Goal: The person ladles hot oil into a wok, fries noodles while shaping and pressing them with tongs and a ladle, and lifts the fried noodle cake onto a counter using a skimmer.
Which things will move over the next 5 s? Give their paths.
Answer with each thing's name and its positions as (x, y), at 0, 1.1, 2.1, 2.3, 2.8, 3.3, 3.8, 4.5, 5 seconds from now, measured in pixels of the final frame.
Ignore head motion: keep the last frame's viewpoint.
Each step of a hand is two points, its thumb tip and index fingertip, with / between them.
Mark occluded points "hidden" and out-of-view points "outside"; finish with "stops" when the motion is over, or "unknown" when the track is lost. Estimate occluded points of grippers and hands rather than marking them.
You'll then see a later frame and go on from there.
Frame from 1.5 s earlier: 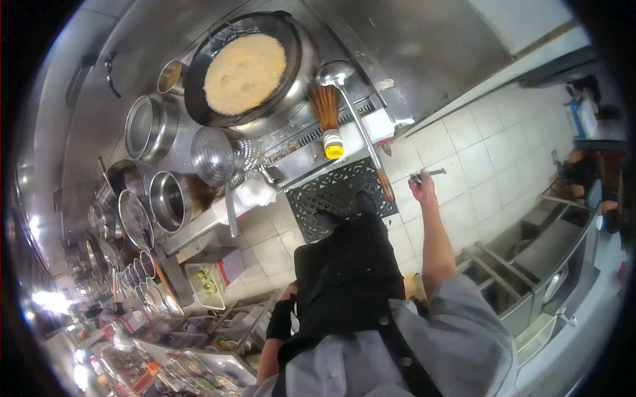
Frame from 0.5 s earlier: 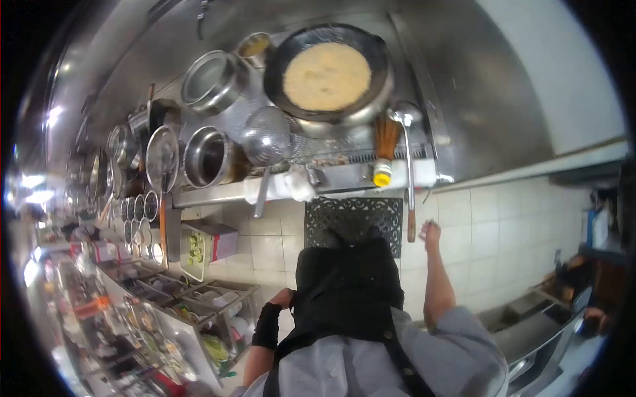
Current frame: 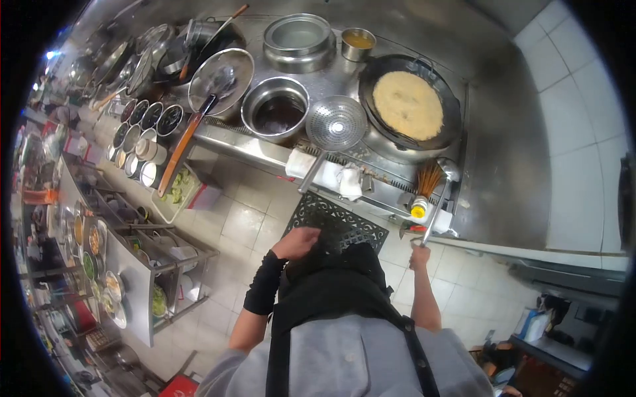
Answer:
long steel ladle: (441, 197) (434, 98) (440, 129) (442, 117) (416, 103) (429, 130) (445, 106) (438, 93) (419, 91)
perforated steel skimmer: (332, 130) (332, 130) (332, 130) (332, 130) (332, 130) (335, 130) (344, 132) (348, 108) (346, 99)
left hand: (315, 238)/(320, 232) (415, 201)/(425, 189) (415, 178)/(424, 169) (420, 181)/(427, 171) (391, 180)/(395, 168) (313, 181)/(309, 184) (342, 169)/(344, 173) (360, 178)/(356, 179) (359, 180)/(352, 174)
right hand: (415, 244)/(417, 249) (445, 129)/(440, 128) (458, 169)/(452, 166) (455, 150)/(449, 148) (438, 134)/(433, 134) (453, 173)/(447, 170) (456, 153)/(453, 150) (450, 143)/(451, 145) (446, 140)/(445, 137)

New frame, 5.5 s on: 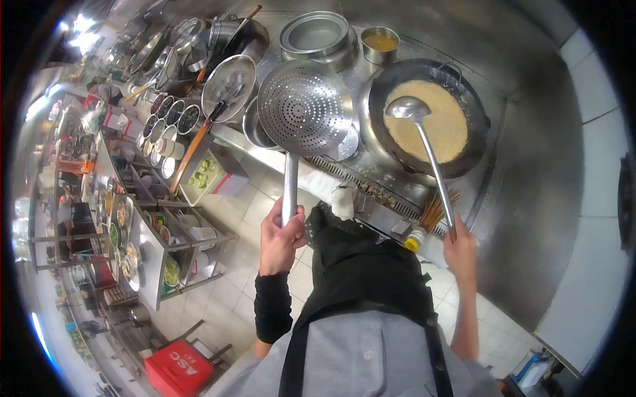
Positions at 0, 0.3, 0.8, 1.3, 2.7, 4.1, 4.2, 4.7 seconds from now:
long steel ladle: (424, 139) (474, 129) (455, 117) (416, 146) (438, 103) (476, 120) (475, 122) (477, 132)
perforated steel skimmer: (303, 117) (311, 117) (312, 118) (312, 124) (295, 118) (398, 66) (405, 66) (412, 68)
left hand: (302, 217)/(299, 199) (308, 217)/(305, 204) (307, 220)/(305, 200) (309, 221)/(307, 210) (299, 227)/(293, 203) (376, 126)/(370, 103) (382, 120)/(376, 97) (384, 127)/(377, 102)
right hand: (451, 231)/(456, 212) (451, 214)/(457, 207) (450, 163)/(453, 166) (429, 203)/(431, 203) (456, 168)/(455, 158) (473, 175)/(472, 172) (471, 173)/(470, 171) (468, 202)/(469, 194)

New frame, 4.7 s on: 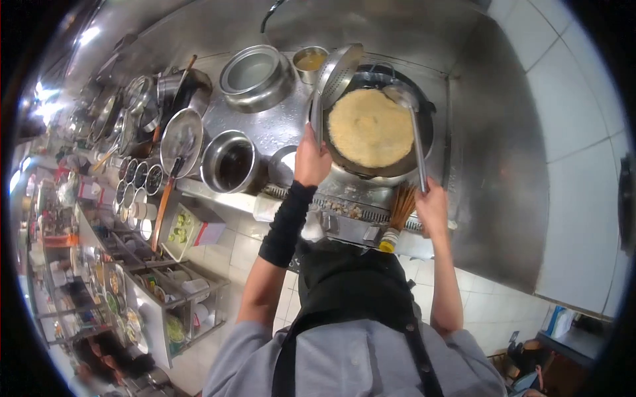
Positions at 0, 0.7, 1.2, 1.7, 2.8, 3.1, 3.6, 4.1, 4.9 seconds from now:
long steel ladle: (413, 121) (376, 101) (358, 124) (395, 120) (420, 142) (404, 110) (412, 134) (392, 116) (374, 153)
perforated steel skimmer: (334, 81) (255, 128) (249, 132) (299, 97) (350, 89) (348, 87) (359, 97) (324, 89) (320, 90)
left hand: (321, 146)/(309, 124) (273, 223)/(266, 199) (269, 227)/(264, 207) (299, 177)/(292, 160) (328, 146)/(318, 118) (327, 141)/(316, 116) (322, 151)/(322, 122) (312, 165)/(297, 140) (307, 158)/(292, 138)
right hand: (424, 190)/(423, 183) (408, 156)/(403, 144) (413, 180)/(406, 159) (431, 199)/(431, 177) (425, 204)/(423, 198) (420, 165)/(418, 160) (425, 201)/(425, 194) (414, 170)/(411, 155) (437, 218)/(431, 196)

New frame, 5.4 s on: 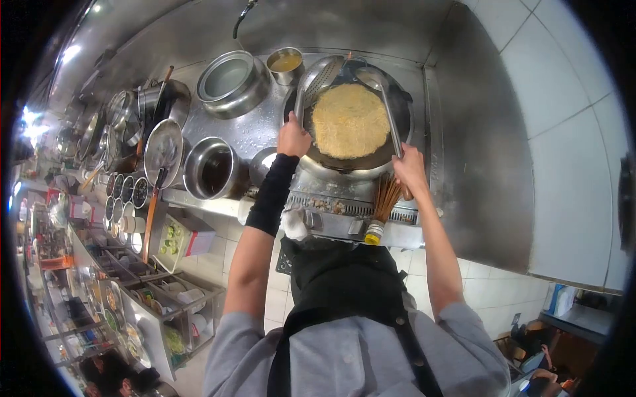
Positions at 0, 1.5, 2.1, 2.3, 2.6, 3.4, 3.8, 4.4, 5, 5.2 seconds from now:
long steel ladle: (387, 104) (387, 128) (375, 107) (381, 125) (379, 114) (335, 134) (359, 150) (382, 111) (394, 132) (383, 115)
perforated steel skimmer: (318, 79) (324, 97) (309, 92) (311, 91) (304, 96) (285, 85) (295, 89) (317, 88) (321, 97) (315, 94)
round fried noodle cake: (351, 121) (343, 130) (340, 125) (340, 126) (343, 131) (344, 126) (349, 130) (348, 126) (346, 134) (345, 131)
left hand: (302, 131)/(290, 112) (297, 154)/(293, 125) (296, 155)/(285, 132) (296, 156)/(286, 132) (290, 159)/(278, 136) (276, 158)/(263, 139) (282, 154)/(270, 136) (302, 140)/(290, 120) (296, 163)/(288, 134) (297, 159)/(288, 134)
right hand: (396, 156)/(397, 157) (397, 190)/(395, 184) (395, 163)/(393, 161) (396, 182)/(395, 179) (393, 168)/(392, 163) (399, 186)/(388, 166) (433, 211)/(423, 186) (394, 164)/(391, 162) (405, 202)/(405, 195) (399, 175)/(398, 172)

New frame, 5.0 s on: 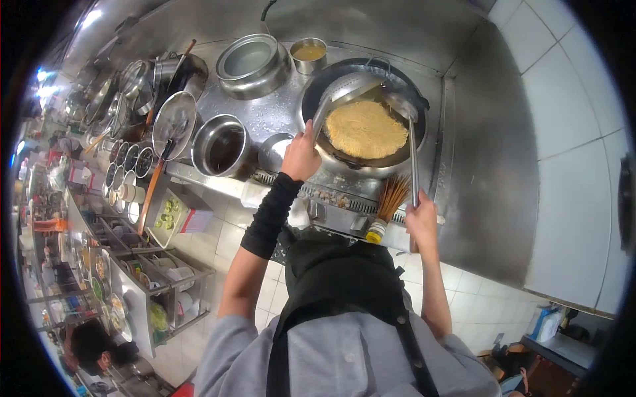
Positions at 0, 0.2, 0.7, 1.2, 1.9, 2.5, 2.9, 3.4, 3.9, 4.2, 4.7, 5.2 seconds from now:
long steel ladle: (411, 134) (403, 116) (380, 116) (356, 140) (416, 122) (410, 136) (385, 149) (399, 133) (407, 134) (410, 137) (400, 124) (405, 139)
perforated steel skimmer: (346, 89) (340, 85) (325, 88) (315, 82) (335, 85) (351, 86) (338, 86) (330, 91) (344, 88) (343, 88) (342, 91) (351, 99)
left hand: (311, 150)/(308, 120) (313, 146)/(307, 120) (310, 147)/(297, 127) (298, 151)/(291, 133) (314, 135)/(308, 117) (327, 138)/(318, 115) (315, 147)/(304, 125) (306, 149)/(296, 124) (317, 139)/(309, 117) (314, 139)/(308, 115) (313, 144)/(307, 124) (317, 156)/(311, 132)
right hand: (413, 203)/(414, 196) (411, 176)/(410, 173) (402, 171)/(398, 159) (412, 203)/(404, 178) (416, 180)/(416, 176) (411, 195)/(411, 187) (395, 227)/(395, 214) (404, 202)/(402, 196) (407, 192)/(406, 191) (411, 195)/(409, 193) (413, 181)/(411, 179) (409, 199)/(407, 196)

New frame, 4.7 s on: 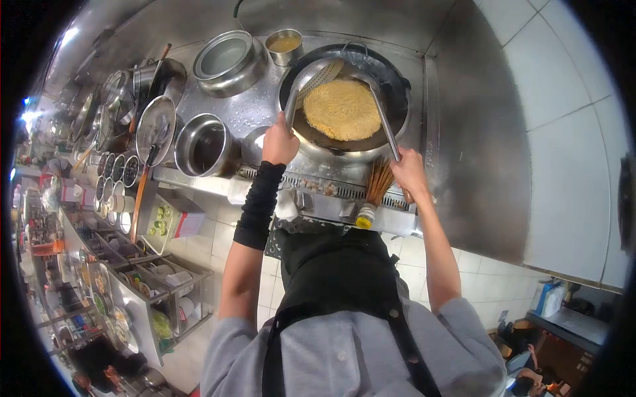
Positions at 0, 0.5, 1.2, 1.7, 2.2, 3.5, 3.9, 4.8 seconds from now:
long steel ladle: (379, 104) (385, 118) (399, 126) (416, 127) (401, 119) (382, 118) (383, 122) (421, 135)
perforated steel skimmer: (316, 76) (325, 83) (327, 86) (324, 88) (320, 80) (324, 84) (329, 88) (332, 87)
round fried noodle cake: (342, 109) (345, 116) (346, 116) (343, 116) (344, 113) (344, 118) (347, 120) (350, 120)
left hand: (290, 133)/(283, 114) (296, 144)/(288, 121) (304, 151)/(294, 127) (305, 151)/(295, 128) (300, 143)/(289, 119) (309, 149)/(296, 129) (310, 153)/(299, 133) (313, 152)/(302, 131)
right hand: (397, 161)/(395, 159) (394, 180)/(393, 177) (410, 190)/(409, 181) (467, 199)/(461, 172) (411, 196)/(411, 181) (386, 178)/(384, 176) (384, 186)/(381, 180) (465, 207)/(462, 182)

